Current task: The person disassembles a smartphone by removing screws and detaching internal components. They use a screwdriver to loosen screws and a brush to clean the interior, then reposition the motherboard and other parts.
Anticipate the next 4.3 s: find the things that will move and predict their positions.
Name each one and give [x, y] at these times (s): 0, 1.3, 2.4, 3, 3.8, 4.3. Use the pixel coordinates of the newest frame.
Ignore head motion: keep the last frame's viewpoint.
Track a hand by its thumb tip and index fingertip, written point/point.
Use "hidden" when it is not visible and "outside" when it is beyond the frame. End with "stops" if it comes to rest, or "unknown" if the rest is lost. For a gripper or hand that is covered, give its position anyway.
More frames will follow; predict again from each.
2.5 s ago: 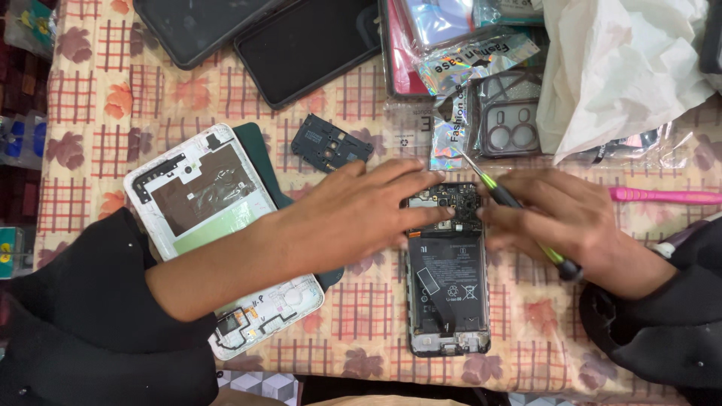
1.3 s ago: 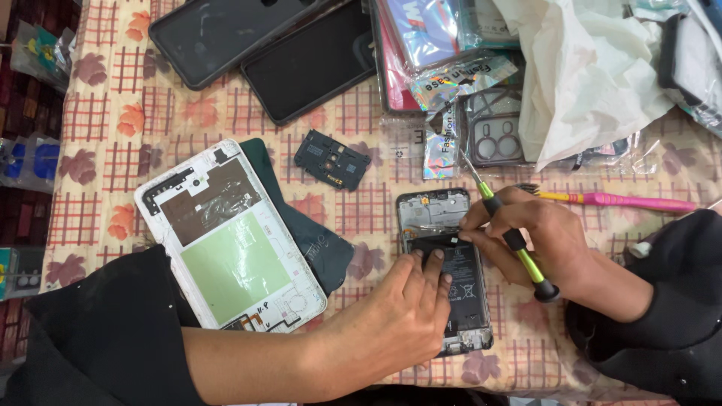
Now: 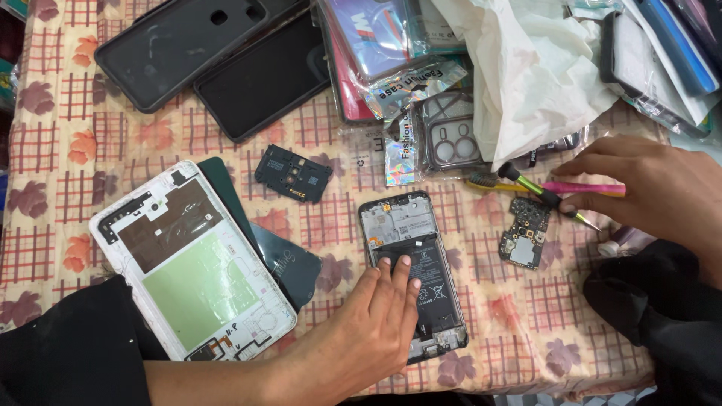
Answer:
green and black screwdriver: [547, 196] [520, 190] stops
yellow and pink toothbrush: [553, 187] [465, 211] [473, 214] [499, 216] [513, 197] [502, 199]
left hand: [391, 323]/[403, 275] [396, 327]/[406, 272] [390, 319]/[401, 274] [382, 307]/[400, 270] [389, 317]/[404, 273] [384, 309]/[405, 267]
right hand: [563, 210]/[569, 179] [506, 220]/[471, 207] [520, 230]/[485, 214] [526, 229]/[506, 216] [520, 212]/[511, 210] [520, 221]/[509, 215]

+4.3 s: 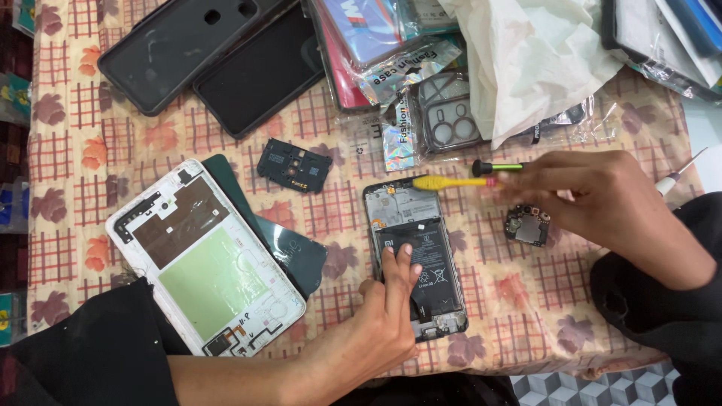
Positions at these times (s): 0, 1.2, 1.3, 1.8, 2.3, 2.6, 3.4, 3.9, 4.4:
yellow and pink toothbrush: [503, 182] [510, 184] [495, 188] [503, 184] [508, 189] [501, 189] [499, 209] [496, 210] [474, 217]
left hand: [388, 299]/[407, 256] [387, 288]/[403, 259] [389, 287]/[401, 260] [389, 289]/[400, 260] [391, 290]/[398, 262] [387, 292]/[399, 260] [396, 306]/[381, 289] [394, 302]/[399, 265] [389, 298]/[399, 261]
right hand: [526, 203]/[514, 197] [531, 199]/[516, 197] [524, 200]/[507, 194] [536, 196]/[516, 188] [539, 193]/[516, 194] [537, 198]/[516, 197] [533, 221]/[515, 212] [530, 232]/[505, 209] [529, 233]/[470, 210]

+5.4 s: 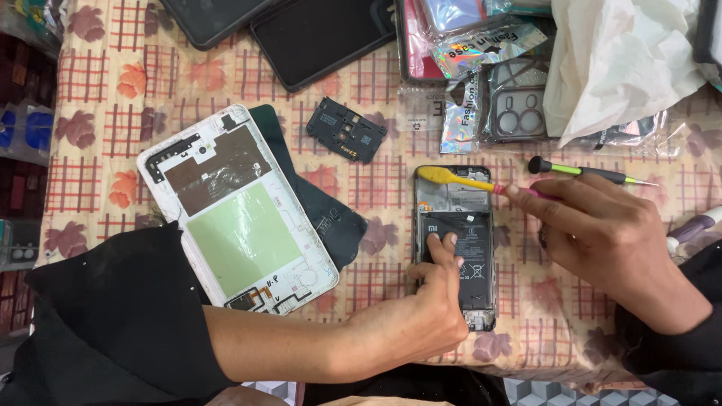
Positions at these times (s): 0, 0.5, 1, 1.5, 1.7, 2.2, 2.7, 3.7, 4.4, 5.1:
yellow and pink toothbrush: [513, 192] [540, 182] [569, 286] [548, 283] [547, 297] [658, 159] [643, 163] stops
phone motherboard: [568, 228] [568, 228] [568, 228] [568, 228] [568, 228] [568, 228] [568, 228] [470, 169] [454, 177] [450, 179]
left hand: [434, 290]/[442, 248] [429, 280]/[449, 245] [416, 317]/[415, 241] [411, 305]/[415, 253] [411, 301]/[400, 265] [414, 305]/[398, 267] [413, 305]/[397, 269] [428, 296]/[435, 253] [434, 290]/[435, 242] [423, 281]/[422, 248]
right hand: [554, 210]/[517, 192] [580, 193]/[540, 182] [606, 287]/[572, 279] [598, 284]/[557, 284] [597, 299]/[565, 297] [642, 216]/[623, 189] [578, 249]/[553, 209] [489, 168]/[483, 145] [469, 179]/[463, 155] [465, 181]/[463, 160]

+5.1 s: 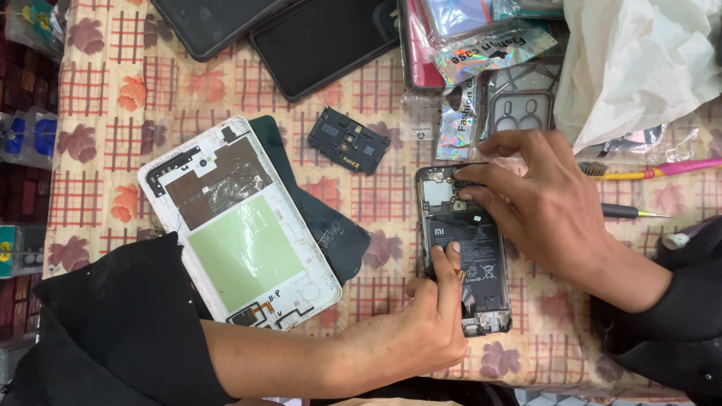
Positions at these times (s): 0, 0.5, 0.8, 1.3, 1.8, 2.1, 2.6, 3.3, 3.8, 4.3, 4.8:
left hand: [428, 299]/[426, 265] [426, 299]/[429, 262] [420, 295]/[436, 260] [426, 297]/[429, 259] [426, 298]/[432, 258] [399, 295]/[432, 258] [420, 297]/[437, 259] [424, 297]/[434, 258] [423, 297]/[432, 262] [440, 243]/[452, 228] [444, 221]/[442, 199]
right hand: [470, 194]/[467, 172] [493, 222]/[486, 211] [488, 215]/[482, 207] [500, 221]/[482, 208] [506, 209]/[479, 213] [514, 216]/[491, 216] [510, 221]/[481, 200] [487, 220]/[483, 212] [490, 222]/[478, 211] [499, 215]/[488, 208] [489, 237]/[486, 216]

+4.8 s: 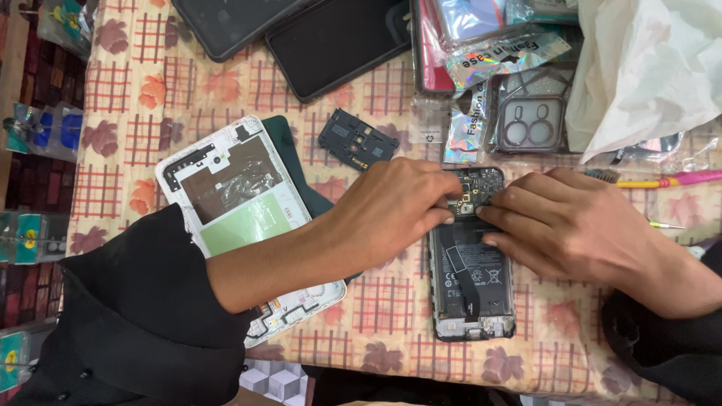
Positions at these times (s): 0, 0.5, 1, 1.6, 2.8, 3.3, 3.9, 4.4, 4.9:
green and black screwdriver: [657, 224] [657, 224] [657, 224] [657, 224] [606, 214] [592, 161] [601, 165] stops
black plastic motherboard cover: [358, 141] [358, 141] [358, 141] [358, 141] hidden [371, 152] [421, 125] [474, 189] [477, 195]
left hand: [450, 217]/[450, 196] [442, 212]/[426, 201] [438, 211]/[430, 202] [433, 206]/[431, 195] [430, 189]/[418, 162] [343, 150]/[359, 127] [403, 130]/[411, 113] [467, 189]/[477, 170] [473, 196]/[478, 170]
right hand: [495, 236]/[493, 215] [464, 267]/[454, 238] [456, 273]/[443, 250] [456, 271]/[445, 249] [597, 222]/[593, 199] [589, 172]/outside [544, 205]/[665, 135] stops

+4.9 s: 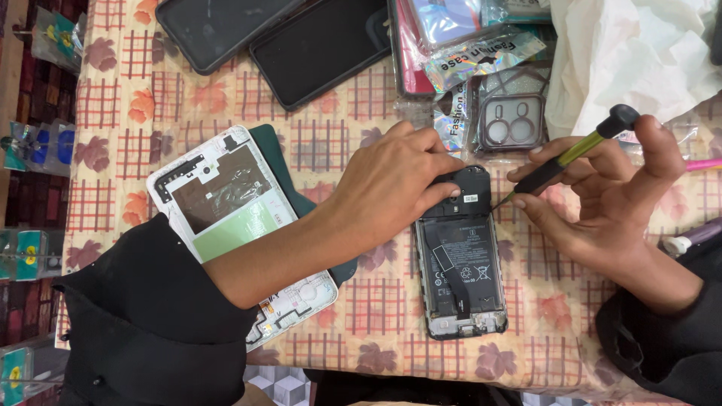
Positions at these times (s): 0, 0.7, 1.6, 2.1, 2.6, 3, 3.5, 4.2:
green and black screwdriver: [564, 160] [561, 160] [559, 182] [550, 193] [535, 188] [502, 166] [514, 182] [513, 170]
left hand: [457, 193]/[461, 167] [441, 217]/[451, 168] stops
right hand: [523, 200]/[633, 128] [526, 199]/[633, 131] [515, 207]/[576, 154] [597, 208]/[529, 199] [499, 211]/[525, 177] [488, 194]/[544, 141] [486, 203]/[528, 161] [492, 183]/[536, 138]

